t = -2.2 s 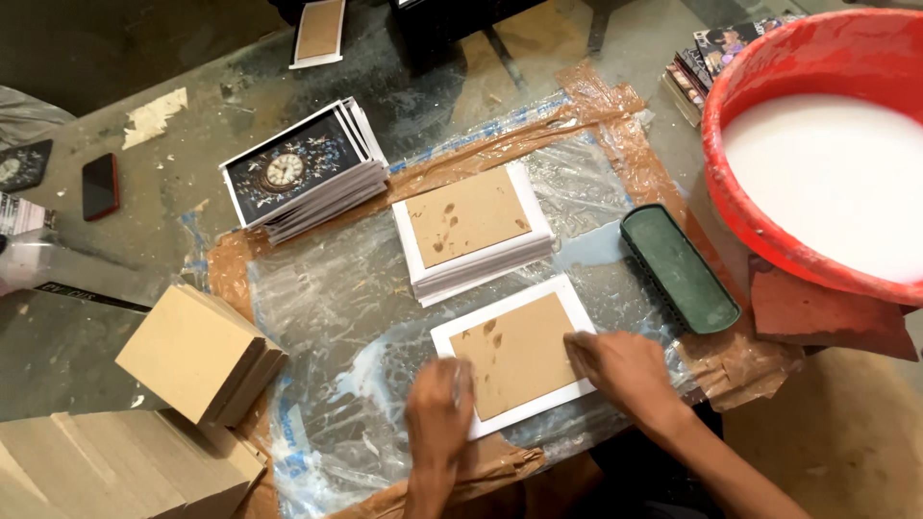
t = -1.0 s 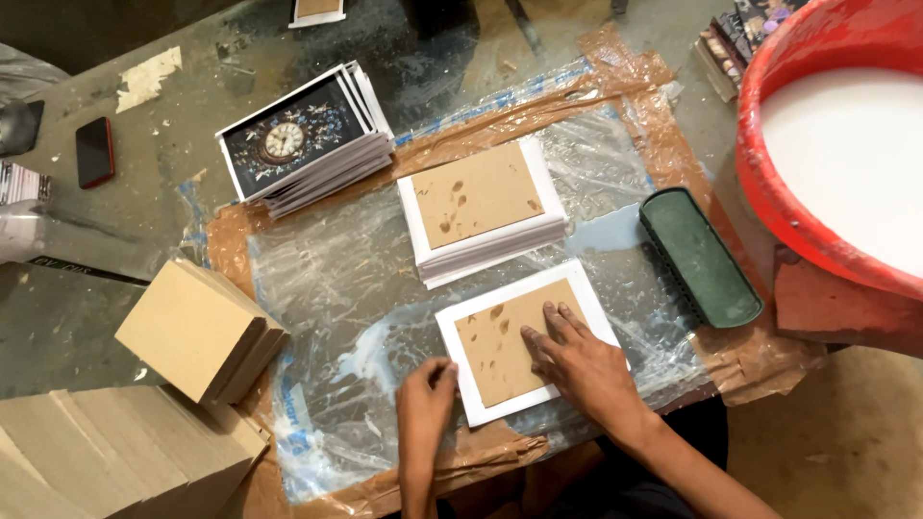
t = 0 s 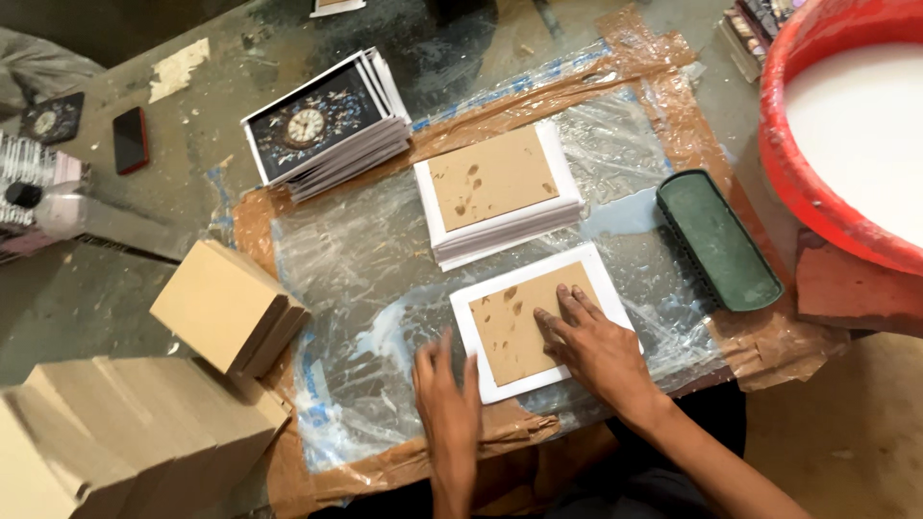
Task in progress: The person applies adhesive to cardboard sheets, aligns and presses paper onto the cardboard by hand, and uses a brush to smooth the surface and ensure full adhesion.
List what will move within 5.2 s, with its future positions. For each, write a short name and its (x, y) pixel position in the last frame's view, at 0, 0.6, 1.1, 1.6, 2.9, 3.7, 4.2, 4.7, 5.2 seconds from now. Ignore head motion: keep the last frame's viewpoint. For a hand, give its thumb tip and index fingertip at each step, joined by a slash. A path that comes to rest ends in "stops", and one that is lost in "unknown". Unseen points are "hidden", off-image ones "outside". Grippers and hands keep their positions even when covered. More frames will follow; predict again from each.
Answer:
cardboard sheet glued to white paper: (534, 324) (540, 323) (544, 321) (543, 325) (525, 323) (501, 155) (490, 164) (490, 162) (502, 178)
white paper sheet: hidden hidden hidden hidden hidden (533, 239) (525, 241) (519, 240) (541, 326)
left hand: (473, 357)/(446, 328) (482, 310)/(460, 285) (483, 310)/(468, 298) (470, 303)/(459, 294) (501, 367)/(455, 286) (458, 225)/(412, 182) (459, 196)/(436, 169) (458, 199)/(437, 169) (469, 214)/(439, 179)
right hand: (552, 349)/(537, 310) (552, 345)/(539, 306) (553, 344)/(542, 308) (554, 345)/(541, 307) (540, 347)/(530, 308) (758, 355)/(748, 326) (691, 359)/(677, 331) (585, 215)/(611, 175) (608, 316)/(611, 320)

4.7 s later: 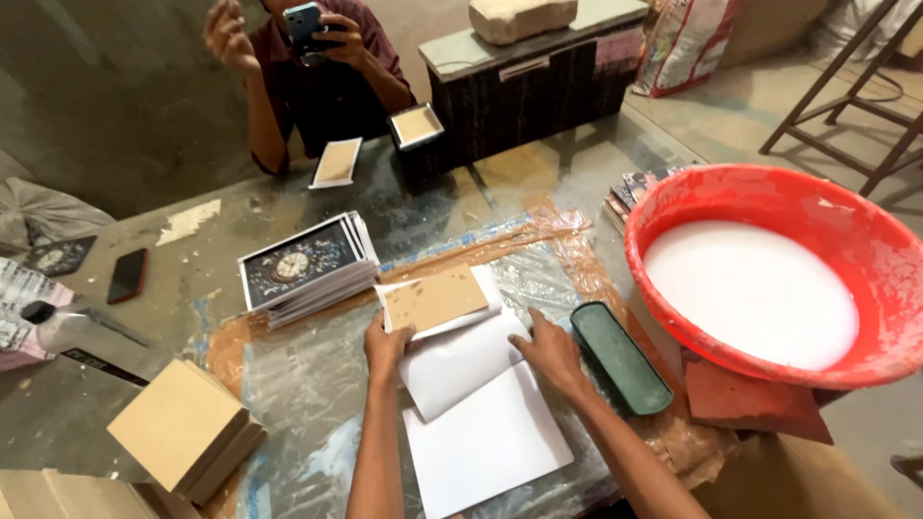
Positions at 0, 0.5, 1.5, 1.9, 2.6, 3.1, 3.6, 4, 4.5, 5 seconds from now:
white paper sheet: (461, 363) (478, 437) (490, 448) (497, 433) (487, 440) (481, 429) stops
left hand: (411, 329)/(395, 305) (419, 341)/(396, 312) (407, 349)/(363, 345) (442, 479)/(415, 459) (447, 502)/(406, 463) (414, 411)/(388, 391) (415, 431)/(389, 384) (412, 432)/(390, 390) (412, 433)/(388, 392) (413, 404)/(384, 375)
right hand: (513, 340)/(531, 310) (532, 424)/(538, 430) (553, 437)/(552, 439) (559, 420)/(556, 414) (549, 439)/(558, 406) (540, 443)/(542, 402) (542, 445)/(544, 403) (538, 444)/(541, 403) (539, 441)/(545, 399) (551, 445)/(517, 420)

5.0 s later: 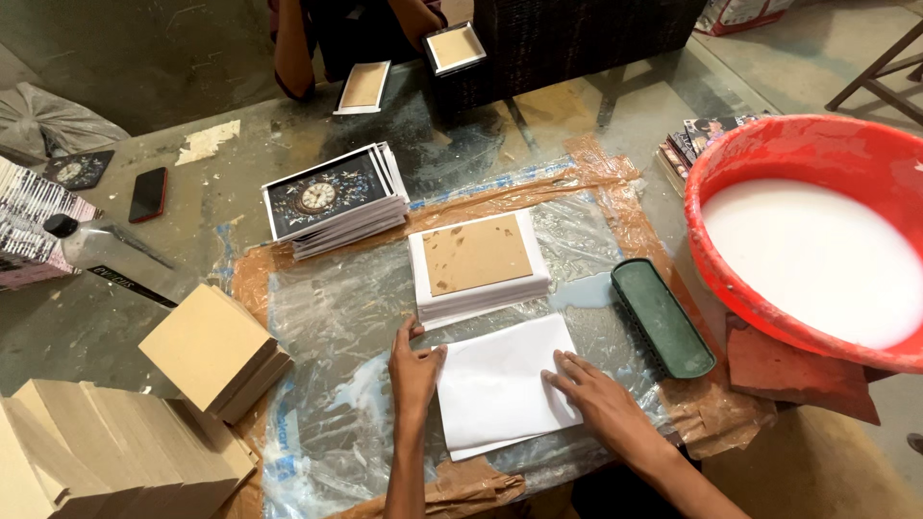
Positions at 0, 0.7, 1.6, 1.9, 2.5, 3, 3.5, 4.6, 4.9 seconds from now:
left hand: (440, 349)/(411, 319) (433, 355)/(419, 320) (422, 362)/(413, 323) (445, 440)/(422, 411) (448, 457)/(421, 430) (453, 454)/(418, 422) (449, 455)/(425, 423) (449, 448)/(416, 414) (434, 375)/(424, 380)
right hand: (581, 399)/(548, 373) (573, 403)/(539, 362) (516, 379)/(514, 337) stops

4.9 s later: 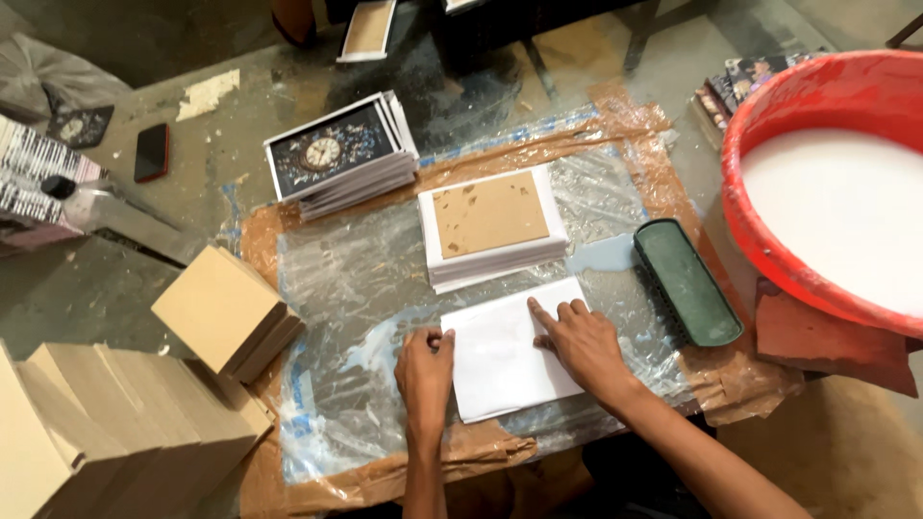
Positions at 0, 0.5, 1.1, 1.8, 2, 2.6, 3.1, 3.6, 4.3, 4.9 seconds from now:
white paper sheet: (519, 349) (517, 350) (520, 348) (530, 353) (531, 350) (627, 328) (644, 330) (640, 334) (532, 349) (531, 349)
green brush: (688, 283) (688, 283) (688, 283) (681, 281) (680, 278) (638, 320) (762, 331) (756, 351) (719, 352) (644, 350)
left hand: (451, 334)/(441, 339) (450, 327)/(439, 321) (471, 371)/(471, 341) (479, 426)/(460, 338) (479, 422)/(459, 338) (453, 386)/(448, 346) (569, 353)/(536, 320) (580, 329)/(569, 311) (471, 377)/(451, 348) (470, 370)/(467, 335)
right hand: (537, 342)/(532, 298) (539, 344)/(534, 300) (540, 343)/(535, 299) (644, 295)/(657, 253) (649, 297)/(665, 245) (606, 337)/(622, 281) (734, 348)/(756, 283) (739, 359)/(770, 306) (703, 362)/(723, 307) (629, 366)/(636, 304)

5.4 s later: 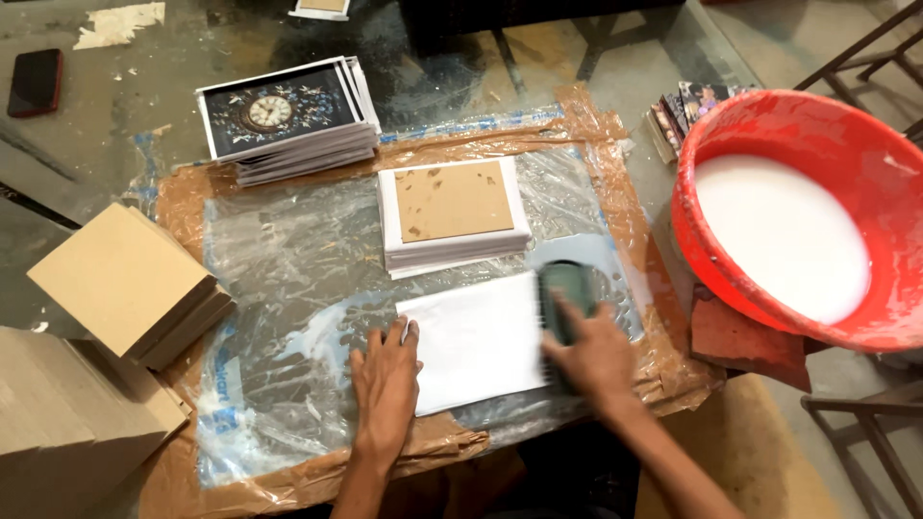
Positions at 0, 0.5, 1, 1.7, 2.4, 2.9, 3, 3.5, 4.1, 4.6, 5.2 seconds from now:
white paper sheet: (477, 342) (477, 342) (471, 346) (479, 335) (486, 335) (482, 337) (482, 339) (486, 342) (488, 339) (499, 338) (499, 338)
tan cardboard sheet: (118, 278) (118, 278) (118, 278) (118, 278) (118, 278) (118, 278) (118, 278) (118, 278) (118, 278) (118, 278) (128, 261)
green brush: (570, 324) (617, 290) (518, 310) (643, 290) (643, 290) (643, 290) (643, 290) (641, 285) (465, 342) (578, 246) (644, 268)
left hand: (415, 361)/(413, 321) (578, 369)/(565, 335) (576, 364)/(578, 338) (435, 326)/(433, 329) (406, 291)/(385, 279) (406, 304)/(392, 284) (404, 306)/(393, 287) (535, 359)/(542, 347) (600, 364)/(550, 347) (360, 308)/(297, 293) (204, 262)/(166, 279)
right hand: (541, 340)/(556, 288) (611, 283)/(634, 230) (498, 314)/(528, 246) (553, 366)/(538, 344) (547, 381)/(528, 356) (549, 384)/(529, 360) (551, 387)/(532, 360) (615, 306)/(620, 277) (433, 354)/(457, 280) (562, 268)/(575, 221) (588, 341)/(581, 313)

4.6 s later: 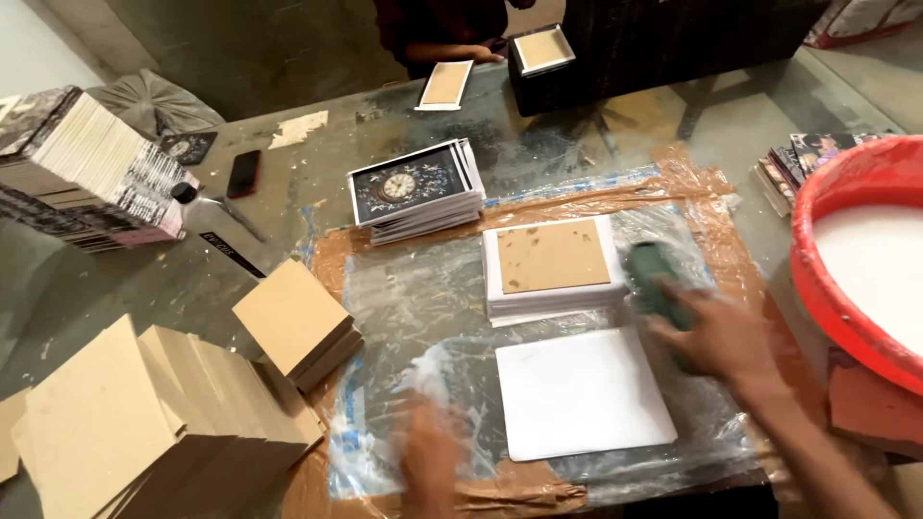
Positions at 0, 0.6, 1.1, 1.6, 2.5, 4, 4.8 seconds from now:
white paper sheet: (583, 394) (583, 394) (583, 394) (583, 394) (569, 380) (582, 395) (585, 392)
tan cardboard sheet: (291, 316) (288, 316) (276, 309) (554, 368) (570, 368) (578, 379) (594, 380)
green brush: (665, 303) (748, 327) stops
left hand: (453, 359)/(402, 345) (332, 318)/(305, 331) (292, 314)/(282, 344) (521, 432)/(529, 401) (538, 454)/(550, 416) (501, 361)/(494, 354) (541, 418)/(513, 359)
right hand: (646, 325)/(659, 278) (679, 402)/(669, 371) (662, 415)/(649, 390) (676, 404)/(655, 374) (632, 418)/(628, 382) (614, 419)/(573, 381) (585, 423)/(577, 380)

